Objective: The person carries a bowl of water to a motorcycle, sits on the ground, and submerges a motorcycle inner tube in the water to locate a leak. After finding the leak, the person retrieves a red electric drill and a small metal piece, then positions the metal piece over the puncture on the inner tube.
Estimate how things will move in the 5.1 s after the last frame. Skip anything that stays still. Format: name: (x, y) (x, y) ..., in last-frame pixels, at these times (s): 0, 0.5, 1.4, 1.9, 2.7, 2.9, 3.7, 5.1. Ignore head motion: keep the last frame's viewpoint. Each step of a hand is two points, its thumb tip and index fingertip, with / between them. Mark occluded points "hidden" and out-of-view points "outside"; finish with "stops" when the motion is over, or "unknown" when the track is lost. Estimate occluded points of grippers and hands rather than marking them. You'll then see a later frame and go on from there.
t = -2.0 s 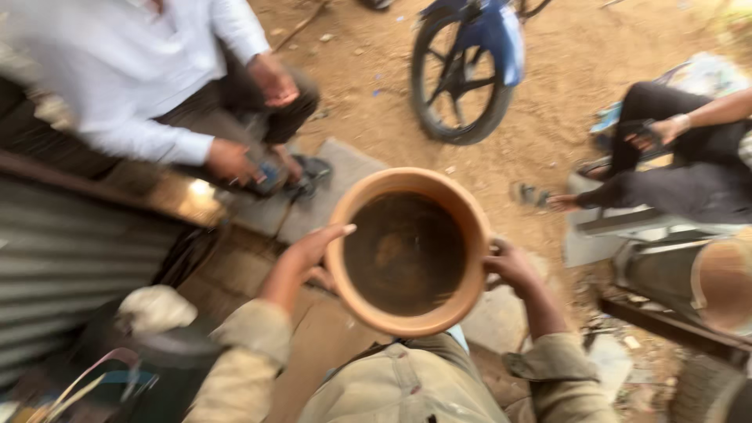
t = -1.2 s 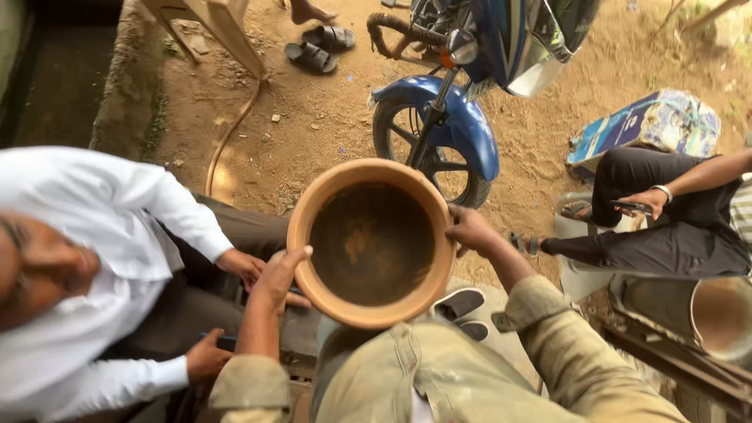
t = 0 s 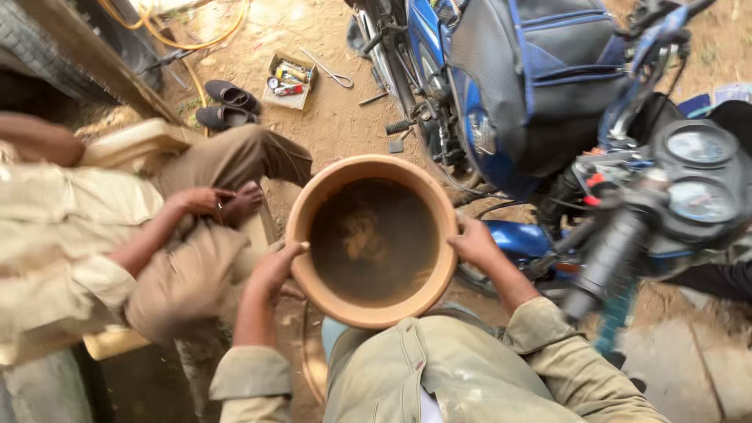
terracotta-colored plastic bowl: (371, 241) (316, 126) outside outside outside outside outside (324, 24)
left hand: (305, 246)/(301, 240) (242, 111)/(250, 121) outside outside outside outside outside (343, 0)/(343, 4)
right hand: (448, 236)/(446, 214) (394, 134)/(392, 119) outside outside outside outside outside (300, 45)/(303, 51)

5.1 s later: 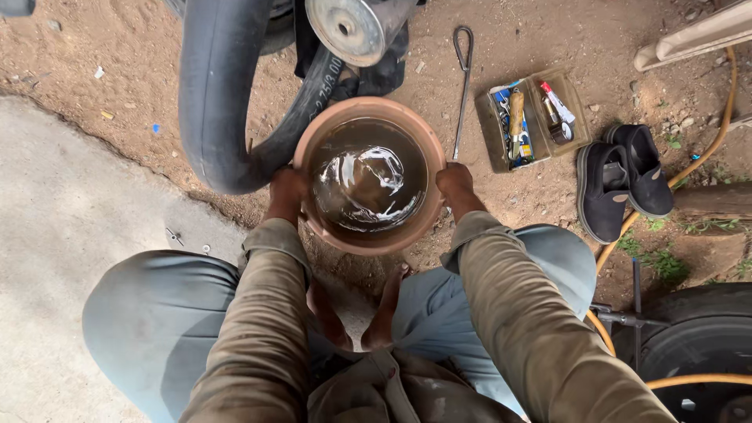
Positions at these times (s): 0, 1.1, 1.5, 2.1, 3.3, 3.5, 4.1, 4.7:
terracotta-colored plastic bowl: (369, 176) (368, 165) (372, 174) (368, 158) stops
black rubber inner tube: (229, 159) (165, 129) (292, 171) (323, 160) (306, 177) (298, 177) (295, 188) (388, 150)
left hand: (304, 174)/(301, 181) (192, 131)/(126, 141) (330, 191)/(300, 180) (375, 196)/(345, 175) (355, 193)/(347, 185) (342, 190)/(325, 190) (279, 141)/(259, 99) (353, 136)/(349, 104)
right hand: (441, 178)/(438, 173) (429, 182)/(433, 180) (437, 173)/(453, 164) (403, 206)/(401, 203) (421, 205)/(417, 202) (419, 204)/(416, 205) (353, 150)/(354, 136) (454, 149)/(472, 107)

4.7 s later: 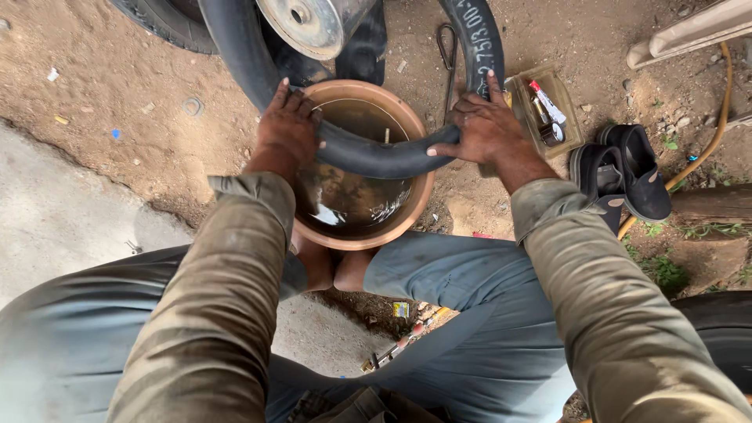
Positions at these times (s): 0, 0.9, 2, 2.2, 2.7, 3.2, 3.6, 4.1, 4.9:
black rubber inner tube: (364, 157) (365, 157) (359, 161) (362, 159) (361, 157) (358, 158) (332, 172) (324, 180) (336, 158)
left hand: (324, 144)/(318, 109) (325, 133)/(319, 120) (335, 134)/(329, 124) (328, 136)/(319, 123) (334, 139)/(322, 126) (324, 139)/(312, 120) (290, 158)/(283, 133) (301, 189)/(326, 174) (317, 180)/(313, 159)
right hand: (432, 157)/(452, 111) (391, 160)/(410, 144) (393, 150)/(399, 151) (392, 150)/(399, 151) (393, 152)/(400, 151) (391, 157)/(400, 151) (359, 174)/(378, 158) (366, 153)/(366, 128) (374, 140)/(376, 105)

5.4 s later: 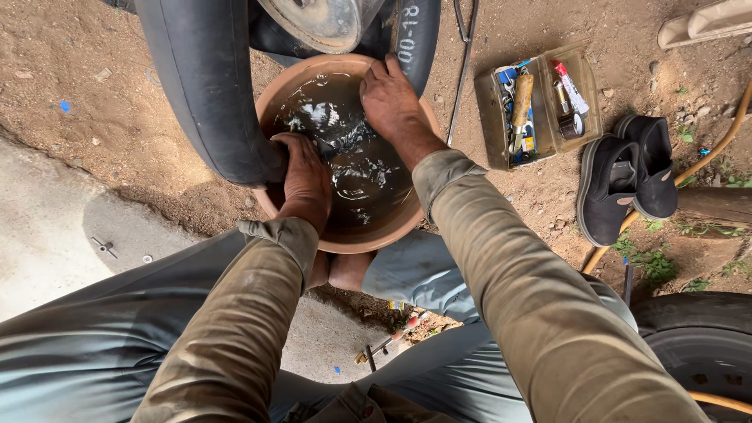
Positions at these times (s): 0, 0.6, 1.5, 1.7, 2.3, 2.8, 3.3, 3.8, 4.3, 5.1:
black rubber inner tube: (341, 141) (337, 143) (346, 164) (314, 169) (337, 165) (339, 188) (359, 170) (354, 149) (352, 133) (353, 130)
left hand: (320, 172)/(302, 151) (323, 171)/(307, 150) (324, 189)/(321, 164) (269, 178)/(250, 122) outside (235, 55)/outside (301, 160)/(270, 116) (299, 132)/(282, 109) (304, 119)/(288, 102) (317, 124)/(298, 102)
right hand: (374, 95)/(375, 84) (374, 94)/(376, 84) (364, 90)/(367, 50) (385, 10)/outside (448, 88)/(450, 67) (438, 131)/(427, 101) (423, 151)/(418, 119) (401, 148)/(415, 107) (396, 125)/(405, 100) (395, 112)/(401, 101)

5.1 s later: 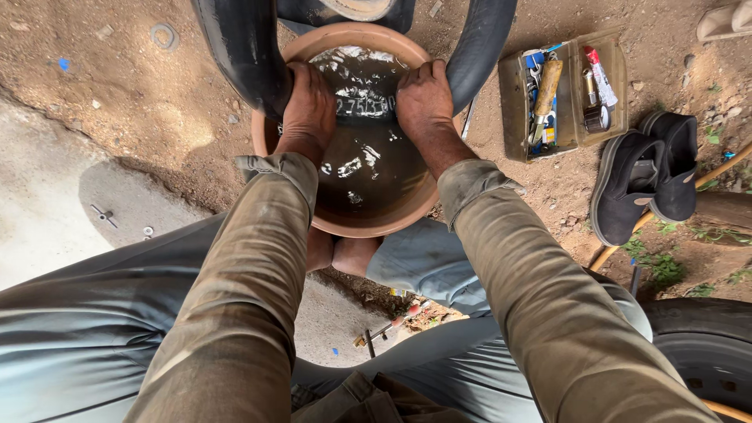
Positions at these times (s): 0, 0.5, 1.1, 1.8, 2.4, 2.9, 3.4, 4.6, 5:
black rubber inner tube: (364, 109) (364, 110) (365, 113) (350, 140) (356, 135) (352, 147) (358, 161) (365, 117) (364, 103)
left hand: (326, 99)/(308, 75) (326, 101)/(308, 76) (327, 105)/(309, 80) (295, 134)/(203, 91) (259, 43)/outside outside (317, 152)/(270, 75) (316, 95)/(301, 76) (319, 96)/(304, 77)
right hand: (409, 92)/(417, 80) (408, 92)/(414, 84) (408, 102)/(417, 85) (413, 127)/(428, 95) (463, 47)/(457, 6) (442, 131)/(481, 113) (403, 119)/(434, 111) (407, 118)/(421, 84) (414, 94)/(419, 82)

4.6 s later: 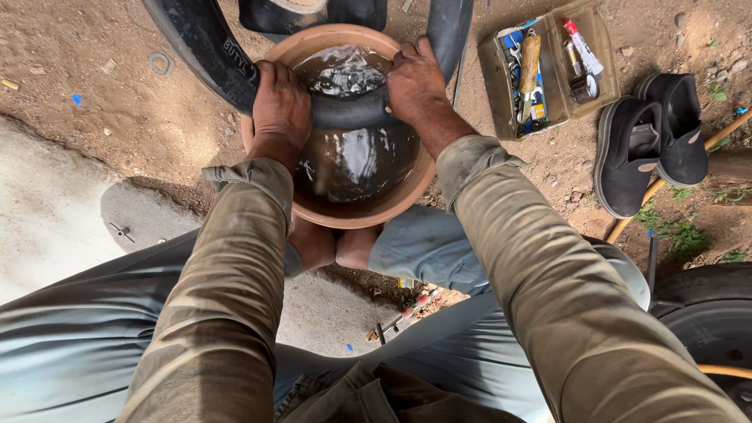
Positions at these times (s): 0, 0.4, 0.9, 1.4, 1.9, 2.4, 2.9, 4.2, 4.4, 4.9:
black rubber inner tube: (349, 112) (348, 100) (348, 108) (352, 111) (353, 113) (348, 124) (332, 130) (351, 145) (353, 135) (350, 117)
left hand: (300, 96)/(285, 81) (304, 97)/(288, 82) (309, 100)/(293, 82) (313, 101)/(296, 88) (313, 110)/(296, 87) (298, 125)/(286, 81) (235, 62)/(132, 3) (295, 149)/(261, 96) (298, 137)/(266, 88) (299, 98)/(283, 77)
right hand: (390, 108)/(399, 74) (396, 84)/(399, 73) (390, 82)/(394, 73) (390, 84)/(394, 77) (393, 100)/(395, 80) (381, 93)/(393, 53) outside (407, 116)/(413, 97) (412, 123)/(419, 97) (401, 100)/(402, 100)

